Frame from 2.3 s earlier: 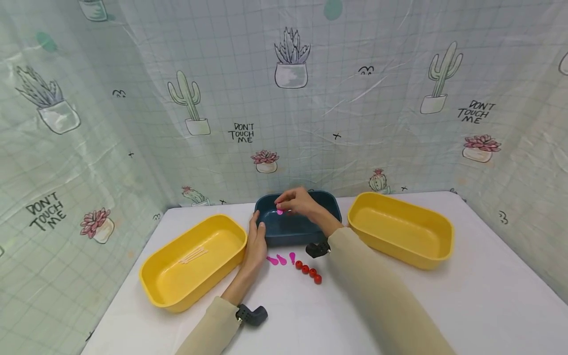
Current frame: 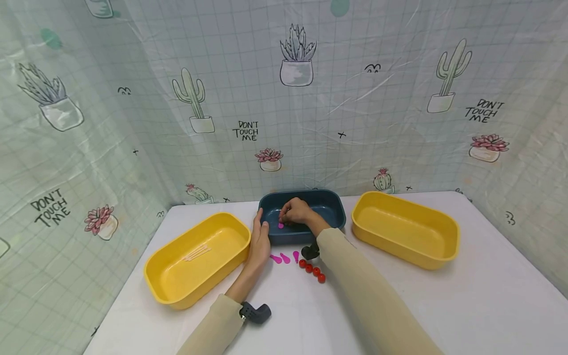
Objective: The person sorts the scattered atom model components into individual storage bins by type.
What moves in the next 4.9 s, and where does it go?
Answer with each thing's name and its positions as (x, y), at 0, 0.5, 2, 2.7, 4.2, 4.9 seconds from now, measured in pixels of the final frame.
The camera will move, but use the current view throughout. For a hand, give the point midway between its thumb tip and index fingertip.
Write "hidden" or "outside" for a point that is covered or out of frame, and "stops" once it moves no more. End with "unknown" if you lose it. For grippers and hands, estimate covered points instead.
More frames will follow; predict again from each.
right hand: (278, 221) (279, 222) (286, 228) (296, 255) (300, 262) (304, 262)

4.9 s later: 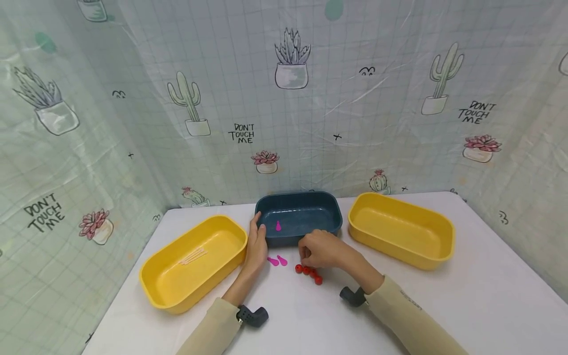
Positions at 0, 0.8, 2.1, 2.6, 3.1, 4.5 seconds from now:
pink teardrop model piece: (301, 256) (303, 255) (294, 226) (288, 217) (287, 219) (289, 226)
right hand: (300, 264) (298, 257) (285, 220) (282, 212) (282, 213) (285, 222)

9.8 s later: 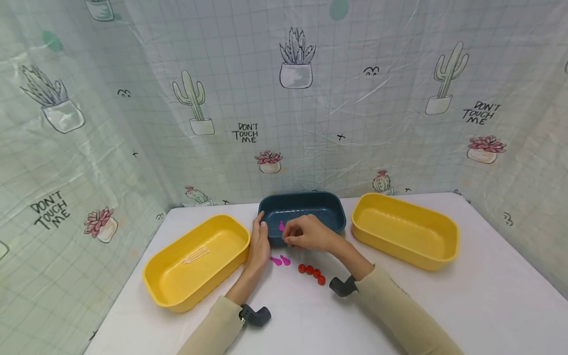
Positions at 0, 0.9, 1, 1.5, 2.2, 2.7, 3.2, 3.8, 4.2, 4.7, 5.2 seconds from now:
pink teardrop model piece: (286, 260) (286, 260) (286, 261) (286, 259) (286, 256) (286, 259) (288, 263) (286, 262) (288, 250) (292, 237) (298, 225)
right hand: (283, 242) (283, 258) (283, 259) (281, 259) (280, 261) (281, 262) (283, 261) (281, 257) (284, 246) (289, 233) (294, 219)

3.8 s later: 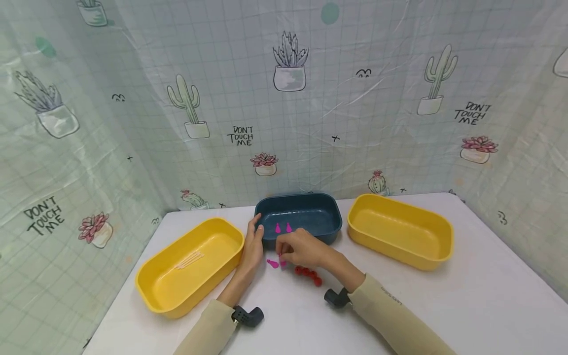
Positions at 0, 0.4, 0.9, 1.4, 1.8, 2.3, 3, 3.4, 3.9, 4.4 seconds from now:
pink teardrop model piece: (283, 264) (284, 252) (289, 239) (294, 226) (297, 219) (298, 219) (299, 223) (299, 224) stops
right hand: (277, 258) (280, 248) (284, 234) (290, 220) (293, 214) (295, 214) (295, 217) (296, 220) stops

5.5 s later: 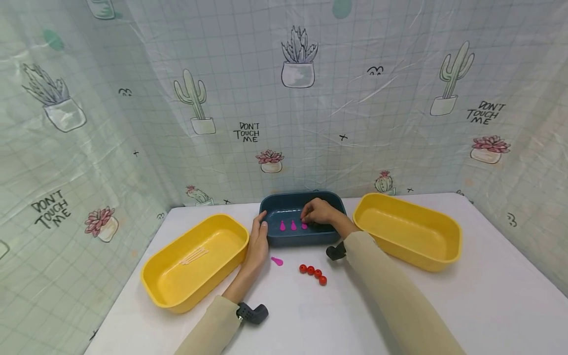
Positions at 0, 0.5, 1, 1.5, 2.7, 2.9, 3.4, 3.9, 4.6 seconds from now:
pink teardrop model piece: (278, 261) (278, 261) (278, 261) (278, 261) (281, 269) (280, 268) (284, 268) stops
right hand: (300, 221) (302, 218) (295, 216) (284, 239) (278, 267) stops

